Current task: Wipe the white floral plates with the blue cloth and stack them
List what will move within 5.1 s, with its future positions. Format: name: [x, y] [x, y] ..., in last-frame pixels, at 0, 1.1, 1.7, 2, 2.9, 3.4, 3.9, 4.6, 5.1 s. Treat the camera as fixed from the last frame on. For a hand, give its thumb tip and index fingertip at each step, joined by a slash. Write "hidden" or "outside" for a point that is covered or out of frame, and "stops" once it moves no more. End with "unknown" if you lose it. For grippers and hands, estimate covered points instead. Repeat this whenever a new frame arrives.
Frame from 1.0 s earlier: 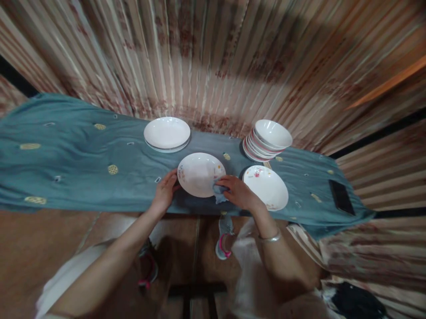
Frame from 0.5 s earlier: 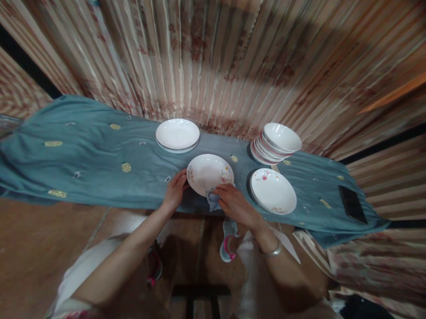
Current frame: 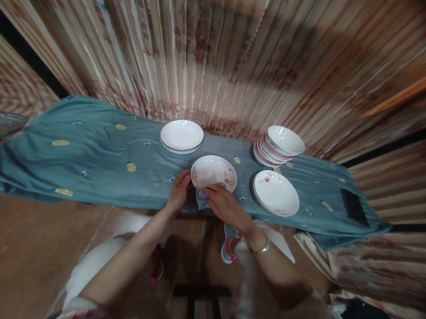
blue cloth: [202, 198] [189, 174] [206, 167] [206, 169] [213, 183] [202, 182] [196, 178] [197, 171] [204, 168]
right hand: [210, 197]/[199, 195] [195, 179]/[187, 172] [200, 177]/[196, 165] [209, 173]/[204, 165] [216, 185]/[213, 180] [207, 189]/[201, 184] [199, 182]/[193, 178] [200, 172]/[196, 165] [208, 168]/[205, 162]

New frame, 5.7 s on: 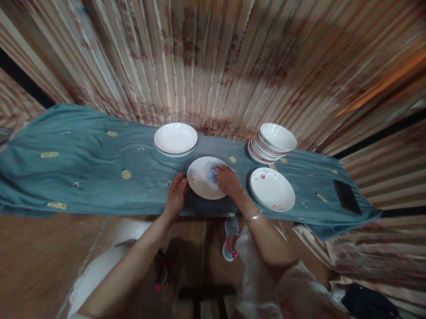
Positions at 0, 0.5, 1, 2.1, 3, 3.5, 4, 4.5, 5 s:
white floral plate: [210, 178] [210, 178] [210, 178] [211, 179] [211, 177] [208, 176] [203, 174] [199, 174] [194, 178]
blue cloth: [213, 174] [213, 184] [210, 190] [239, 177] [213, 168] [195, 164] [220, 163] [218, 167] [211, 170]
left hand: [185, 179]/[185, 174] [185, 179]/[185, 173] [190, 180]/[187, 172] [217, 202]/[222, 201] [202, 175]/[200, 176] [195, 175]/[194, 174] [187, 171]/[189, 173] [179, 171]/[184, 165] [174, 174]/[179, 168]
right hand: [217, 174]/[214, 173] [219, 184]/[217, 183] [215, 191]/[213, 191] [242, 175]/[237, 175] [218, 173]/[212, 160] [202, 167]/[197, 154] [226, 157]/[219, 150] [222, 164]/[219, 156] [211, 176]/[214, 164]

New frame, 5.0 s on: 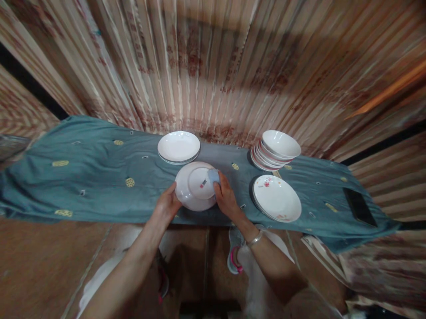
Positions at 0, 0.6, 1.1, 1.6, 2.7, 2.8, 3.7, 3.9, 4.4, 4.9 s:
white floral plate: [197, 186] [196, 188] [201, 184] [203, 183] [214, 178] [214, 178] [212, 184] stops
blue cloth: [214, 177] [212, 185] [215, 188] [208, 196] [198, 186] [199, 184] [208, 178] [208, 177] [215, 173] [221, 172]
right hand: [214, 184]/[217, 172] [217, 193]/[214, 180] [221, 198]/[217, 182] [213, 211]/[201, 195] [203, 198]/[192, 184] [203, 196]/[194, 181] [213, 186]/[209, 167] [213, 185]/[209, 167] [217, 177]/[213, 163] [223, 173]/[221, 162]

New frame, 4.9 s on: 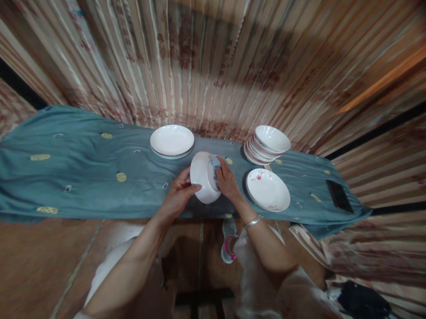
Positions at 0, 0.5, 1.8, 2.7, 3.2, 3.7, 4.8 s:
blue cloth: [215, 166] [216, 170] [199, 184] [202, 171] [207, 168] [211, 173] [198, 182]
left hand: [204, 187]/[200, 167] [201, 183]/[197, 165] [196, 181]/[193, 164] [200, 184]/[197, 165] stops
right hand: [218, 167]/[215, 157] [218, 176]/[218, 166] [208, 195]/[202, 176] [204, 177]/[203, 161] [205, 175]/[209, 163] [209, 181]/[211, 170] [206, 190]/[201, 173]

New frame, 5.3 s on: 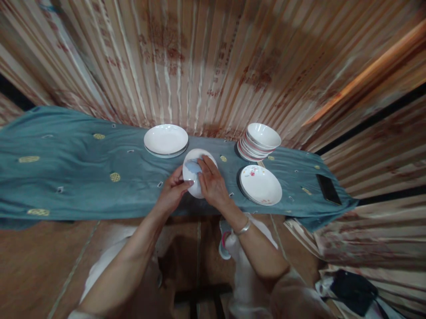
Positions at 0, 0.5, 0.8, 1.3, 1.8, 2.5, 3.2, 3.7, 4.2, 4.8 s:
blue cloth: [194, 167] [207, 163] [212, 166] [213, 172] [212, 182] [186, 182] [221, 164] [222, 169] [215, 169] [202, 163]
left hand: [197, 183]/[194, 164] [197, 183]/[194, 163] [198, 182]/[194, 163] [197, 179]/[193, 162] [196, 179]/[193, 161] [197, 187]/[192, 167] [203, 195]/[212, 180] [198, 201]/[215, 191] [205, 196]/[207, 178] [181, 178]/[183, 177]
right hand: [199, 174]/[196, 160] [210, 163]/[208, 154] [215, 165]/[212, 162] [215, 174]/[212, 169] [214, 181]/[213, 175] [197, 185]/[187, 170] [224, 165]/[221, 150] [224, 169]/[219, 162] [220, 168]/[215, 161] [207, 161]/[202, 158]

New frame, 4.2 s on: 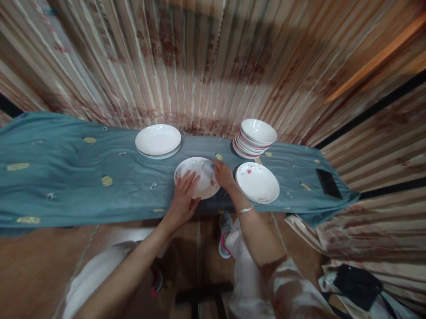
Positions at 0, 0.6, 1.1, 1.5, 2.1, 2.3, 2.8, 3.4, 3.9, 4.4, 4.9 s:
blue cloth: [210, 168] [197, 163] [176, 165] [169, 180] [189, 202] [200, 205] [213, 184] [214, 174] [207, 163] [206, 161] [215, 170]
left hand: [199, 197]/[200, 179] [173, 180]/[176, 178] [169, 180]/[175, 179] [155, 179]/[169, 182] [178, 188]/[175, 180] stops
right hand: [215, 167]/[210, 160] [201, 161]/[197, 157] [183, 163]/[176, 160] [173, 183]/[163, 180] [190, 203]/[180, 206] [200, 204]/[190, 206] [215, 189]/[207, 187] [220, 170]/[212, 167] [212, 160]/[205, 157] [211, 157]/[206, 156] [217, 165]/[215, 165]

